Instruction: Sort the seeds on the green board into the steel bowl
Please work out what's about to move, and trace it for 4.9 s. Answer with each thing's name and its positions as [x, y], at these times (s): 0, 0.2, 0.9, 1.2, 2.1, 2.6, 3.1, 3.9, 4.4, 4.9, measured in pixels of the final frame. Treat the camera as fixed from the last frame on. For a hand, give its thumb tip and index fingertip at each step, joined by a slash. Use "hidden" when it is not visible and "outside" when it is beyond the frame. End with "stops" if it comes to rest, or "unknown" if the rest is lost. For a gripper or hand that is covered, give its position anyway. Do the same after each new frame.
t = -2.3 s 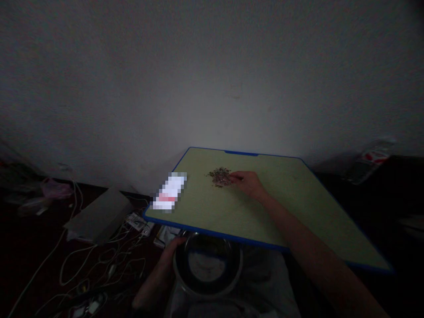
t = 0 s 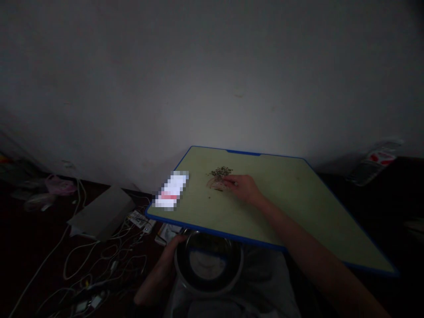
clear pink plastic protractor: [217, 184] [215, 186] [213, 191] [213, 191] [196, 193] [210, 195] [229, 192] [231, 207] [218, 221] [224, 195]
left hand: [188, 235]/[194, 237] [187, 236]/[190, 235] [188, 236]/[193, 237] [187, 234]/[191, 233] [182, 248]/[186, 235] [184, 240]/[192, 235] [188, 234]/[193, 235] [183, 246]/[186, 237] [182, 248]/[186, 237] [181, 237]/[187, 235]
right hand: [225, 183]/[220, 180] [223, 185]/[218, 183] [223, 189]/[218, 188] [223, 190]/[218, 188] [209, 189]/[200, 191] [225, 188]/[214, 190] [240, 193]/[234, 188] [240, 205]/[234, 201] [229, 220]/[220, 217] [232, 193]/[227, 189]

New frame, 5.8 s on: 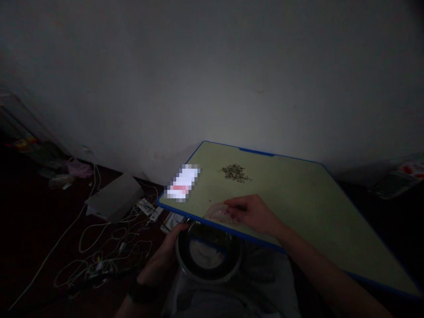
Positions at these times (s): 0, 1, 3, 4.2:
clear pink plastic protractor: [219, 213] [217, 204] [257, 172] [236, 163]
steel bowl: [209, 251] [207, 249] [213, 259] [213, 258]
right hand: [231, 211]/[221, 209] [226, 204]/[218, 201] [261, 174]/[263, 171] [244, 165]/[239, 163]

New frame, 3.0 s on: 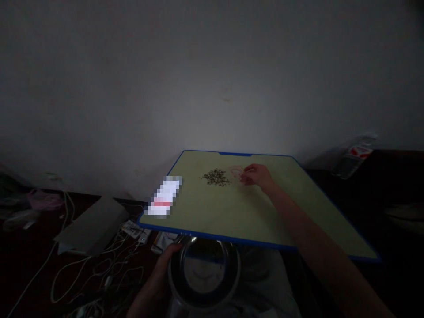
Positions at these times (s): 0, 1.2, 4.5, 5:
clear pink plastic protractor: [238, 174] [218, 169] [221, 184] [221, 184]
steel bowl: [204, 272] [205, 271] hidden [213, 274]
right hand: [242, 175]/[242, 172] [225, 169]/[221, 168] [231, 184]/[226, 184] [230, 185]/[225, 186]

